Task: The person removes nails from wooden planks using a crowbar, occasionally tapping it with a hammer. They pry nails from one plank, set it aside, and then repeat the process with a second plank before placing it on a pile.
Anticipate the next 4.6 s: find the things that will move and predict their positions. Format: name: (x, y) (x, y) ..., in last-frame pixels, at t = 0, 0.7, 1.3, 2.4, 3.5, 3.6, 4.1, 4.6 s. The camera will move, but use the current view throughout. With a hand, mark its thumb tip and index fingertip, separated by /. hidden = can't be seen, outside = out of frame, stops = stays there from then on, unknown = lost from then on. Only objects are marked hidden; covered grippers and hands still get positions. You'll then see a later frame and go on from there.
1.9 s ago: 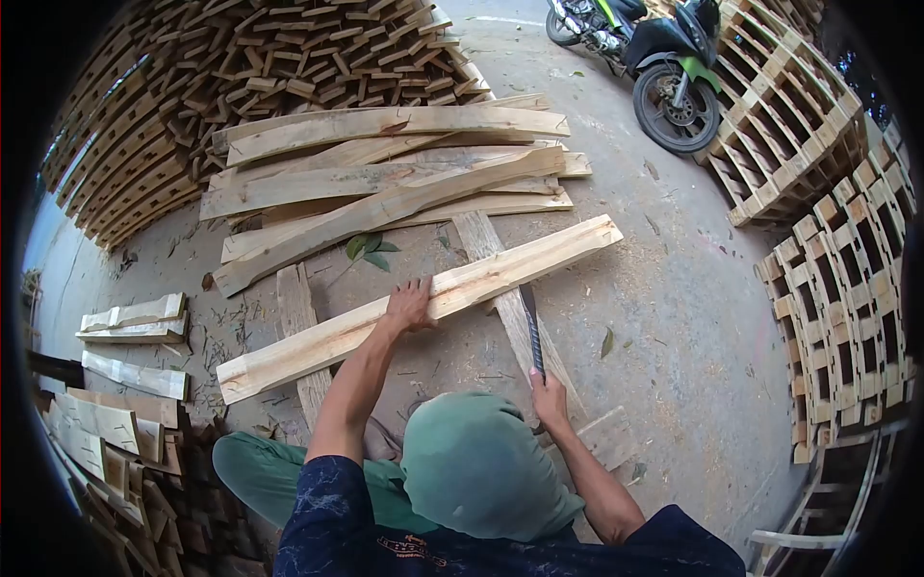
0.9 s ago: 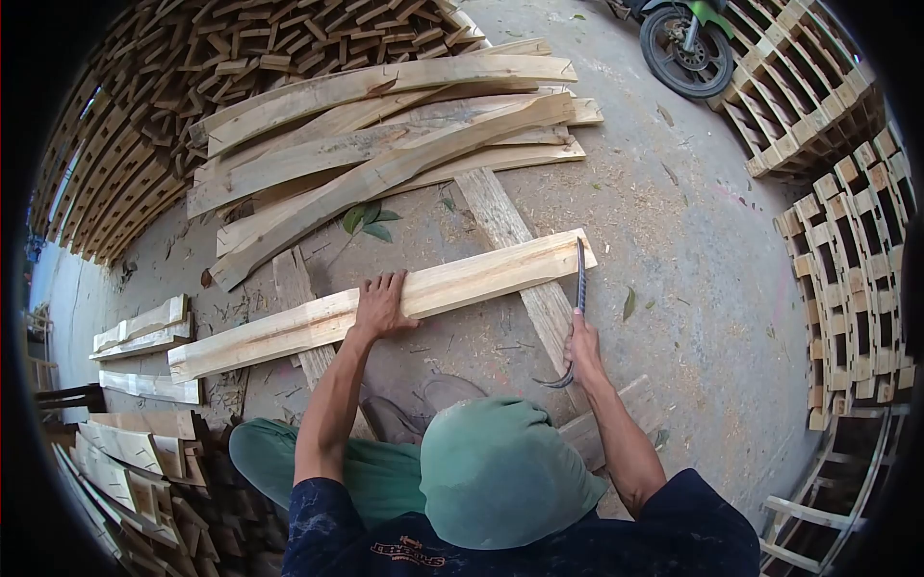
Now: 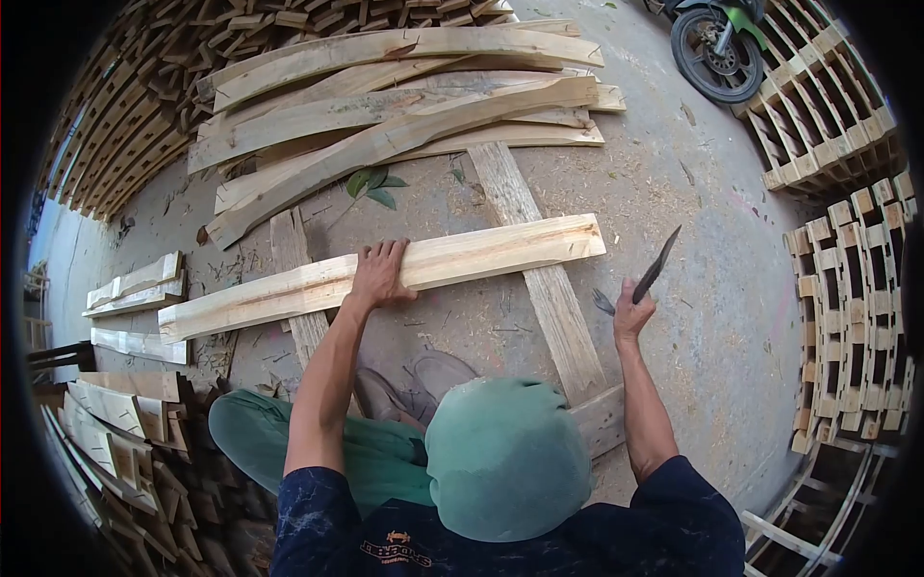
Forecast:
dark steel crowbar: (642, 286) (622, 233) (599, 233) (600, 286) (566, 200) (598, 186) (637, 279) (629, 267)
left hand: (413, 299)/(404, 244) (412, 296)/(404, 240) (412, 295)/(405, 240) (410, 296)/(404, 238) (413, 295)/(404, 239) (413, 296)/(404, 240) (414, 296)/(407, 240) (392, 310)/(390, 242)
right hand: (625, 278)/(624, 293) (612, 216)/(606, 238) (587, 220)/(590, 234) (601, 277)/(611, 288) (556, 201)/(576, 211) (591, 189)/(602, 205) (622, 277)/(624, 291) (632, 271)/(630, 287)

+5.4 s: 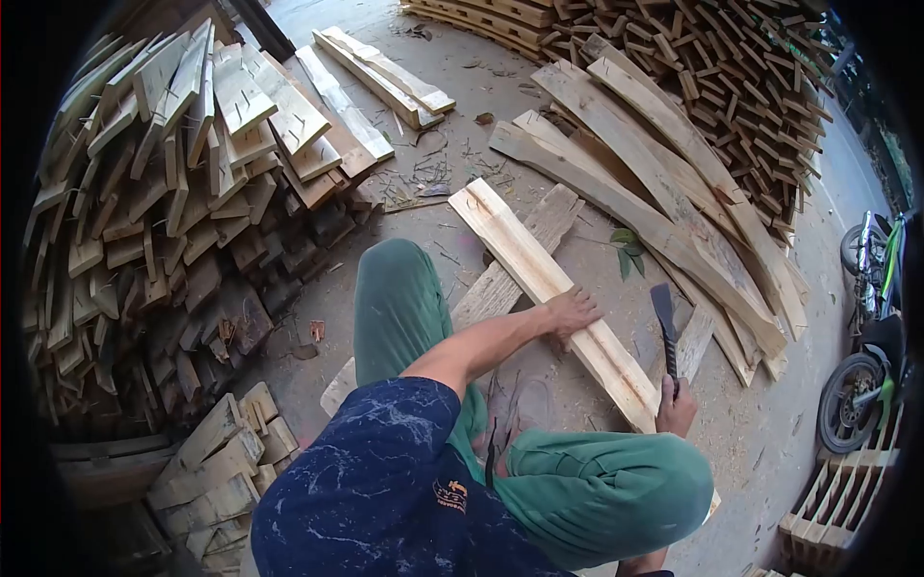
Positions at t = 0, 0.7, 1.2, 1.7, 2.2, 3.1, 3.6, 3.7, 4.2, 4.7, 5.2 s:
pale wooden plank: (596, 343) (608, 364) (582, 368) (585, 364) (583, 368) (592, 372) (591, 363) (594, 364) (583, 353) stops
dark steel crowbar: (671, 368) (595, 315) (551, 260) (527, 283) (541, 267) (538, 277) (584, 234) (599, 243) (512, 328) (490, 313) (494, 317)
left hand: (560, 350)/(599, 313) (581, 389)/(616, 355) (569, 399)/(600, 358) (573, 391)/(599, 355) (574, 397)/(597, 359) (570, 394)/(599, 355) (582, 391)/(613, 352) (580, 384)/(615, 347) (445, 246)/(439, 238) (439, 230)/(461, 235) (438, 230)/(462, 238)
right hand: (667, 377)/(671, 393) (587, 323)/(602, 333) (552, 270)/(572, 266) (529, 283)/(548, 277) (542, 275)/(559, 274) (537, 284)/(544, 276) (576, 248)/(591, 266) (595, 254)/(588, 276) (511, 325)/(499, 342) (482, 301)/(472, 321) (495, 328)/(506, 335)

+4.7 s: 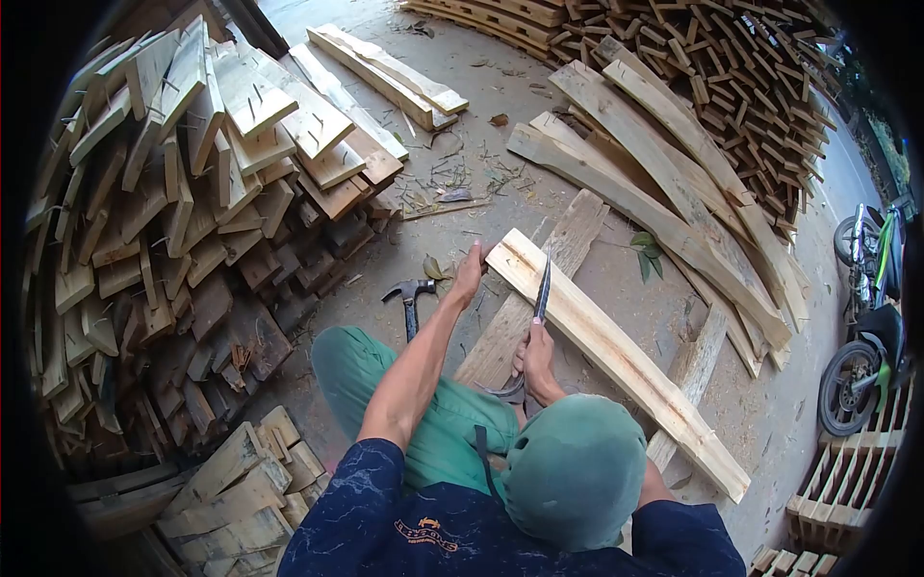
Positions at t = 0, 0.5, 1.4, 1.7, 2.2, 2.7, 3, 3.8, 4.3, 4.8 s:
pale wooden plank: (624, 358) (621, 360) (630, 358) (628, 365) (636, 358) (634, 369) (629, 385) (621, 383) stops
dark steel crowbar: (536, 326) (537, 328) (641, 330) (721, 385) (747, 458) (716, 424) (718, 415) (712, 407) (715, 415) (702, 439)
left hand: (476, 240)/(496, 244) (475, 240)/(496, 248) (574, 296)/(574, 258) (623, 367)/(639, 335) (583, 340)/(601, 326) (614, 381)/(651, 343) (605, 394)/(638, 356) stops
right hand: (528, 314)/(518, 334) (541, 341)/(549, 346) (624, 332)/(627, 348) (710, 375)/(702, 386) (763, 442)/(749, 454) (736, 405)/(723, 415) (719, 396)/(716, 407) (697, 412)/(697, 415) (742, 423)/(723, 431) (746, 450)/(733, 453)

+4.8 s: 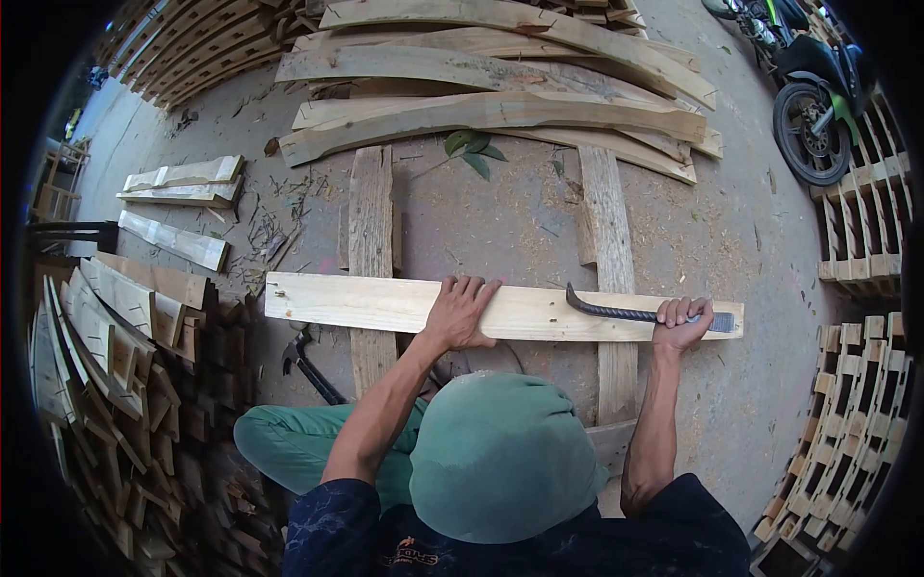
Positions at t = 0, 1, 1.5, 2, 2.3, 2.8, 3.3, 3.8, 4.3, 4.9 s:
pale wooden plank: (502, 312) (516, 329) (515, 329) (515, 329) (515, 329) (515, 329) (515, 329) (519, 328) (535, 324) (528, 326)
dark steel crowbar: (642, 316) (627, 308) (627, 308) (646, 310) (640, 301) (636, 296) (639, 302) (619, 337) (661, 330) (721, 372)
left hand: (490, 341)/(495, 281) (495, 359)/(494, 300) (537, 304)/(541, 274) (541, 226)/(541, 215) (565, 209)/(563, 201) (565, 196)/(565, 190) (509, 246)/(507, 210) (502, 361)/(505, 296) (470, 359)/(482, 298) (545, 364)/(562, 299)
right hand: (711, 299)/(694, 312) (657, 275)/(649, 300) (679, 282)/(660, 301) (700, 293)/(682, 311) (696, 284)/(678, 302) (691, 277)/(673, 295) (686, 291)/(670, 311) (667, 322)/(651, 341) (722, 322)/(703, 333) (776, 364)/(755, 375)

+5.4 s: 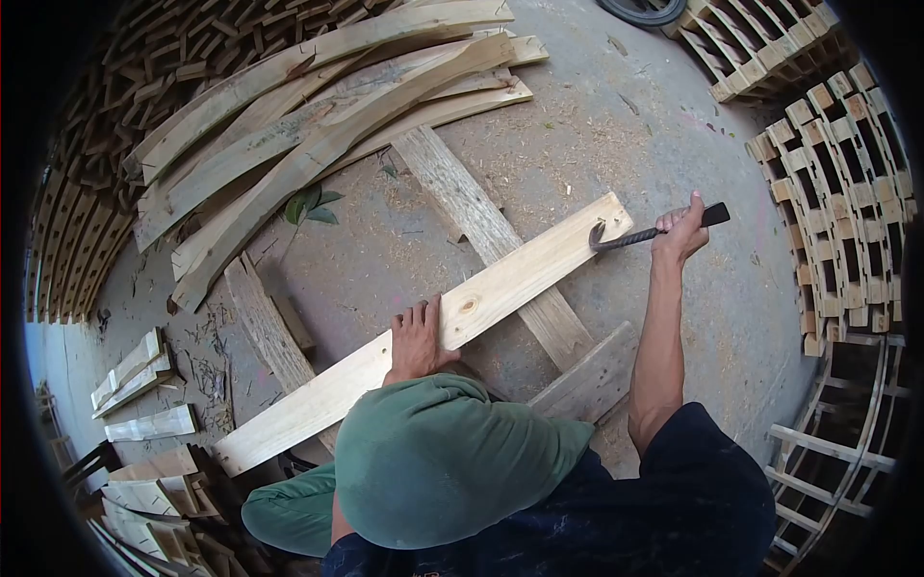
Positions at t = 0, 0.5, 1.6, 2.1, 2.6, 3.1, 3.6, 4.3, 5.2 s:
pale wooden plank: (432, 329) (435, 326) (425, 338) (428, 332) (425, 332) (422, 332) (424, 331) (424, 330) (353, 382)
dark steel crowbar: (651, 234) (656, 234) (630, 276) (657, 226) (660, 228) (652, 218) (655, 221) (625, 224) (394, 320)
left hand: (456, 355)/(434, 294) (457, 354)/(435, 294) (475, 355)/(457, 298) (470, 347)/(453, 298) unknown
right hand: (698, 193)/(688, 221) (707, 200)/(698, 224) (660, 212)/(661, 246) (701, 181)/(694, 209) (703, 186)/(695, 214) (696, 177)/(687, 204) (699, 182)/(690, 210) (628, 197)/(621, 220) (395, 279)/(413, 274)

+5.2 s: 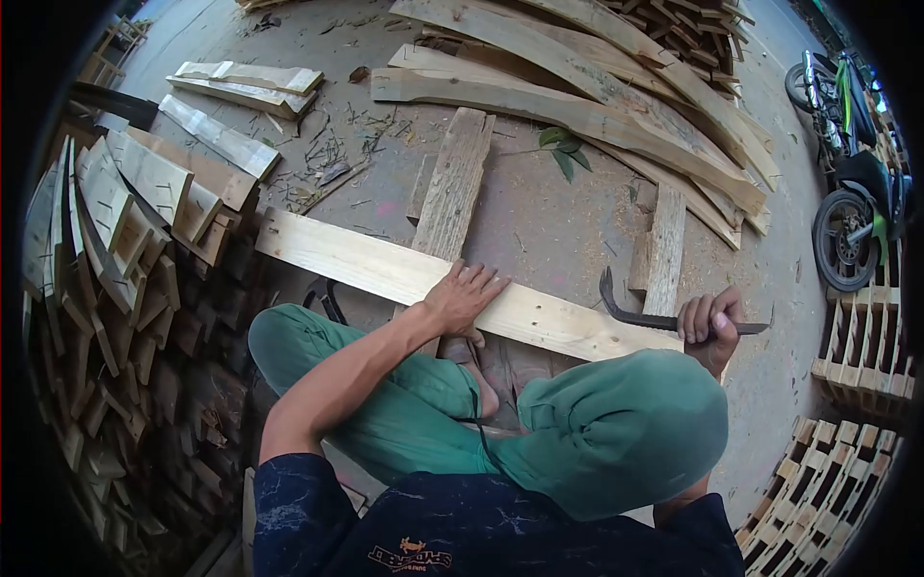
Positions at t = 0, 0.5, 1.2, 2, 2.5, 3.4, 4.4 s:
pale wooden plank: (488, 303) (533, 321) (472, 309) (424, 298) (424, 297) (435, 300) (430, 304)
dark steel crowbar: (671, 323) (619, 266) (328, 258) (308, 273) (287, 262) (399, 259) (285, 265)
left hand: (478, 339)/(505, 275) (514, 338)/(541, 289) (300, 260)/(297, 259) (311, 265)/(311, 258) stops
right hand: (716, 309)/(713, 314) (663, 221)/(666, 202) (289, 204)/(337, 215) (269, 216)/(285, 226) (253, 207)/(273, 216) (441, 194)/(434, 209) (253, 198)/(275, 213)

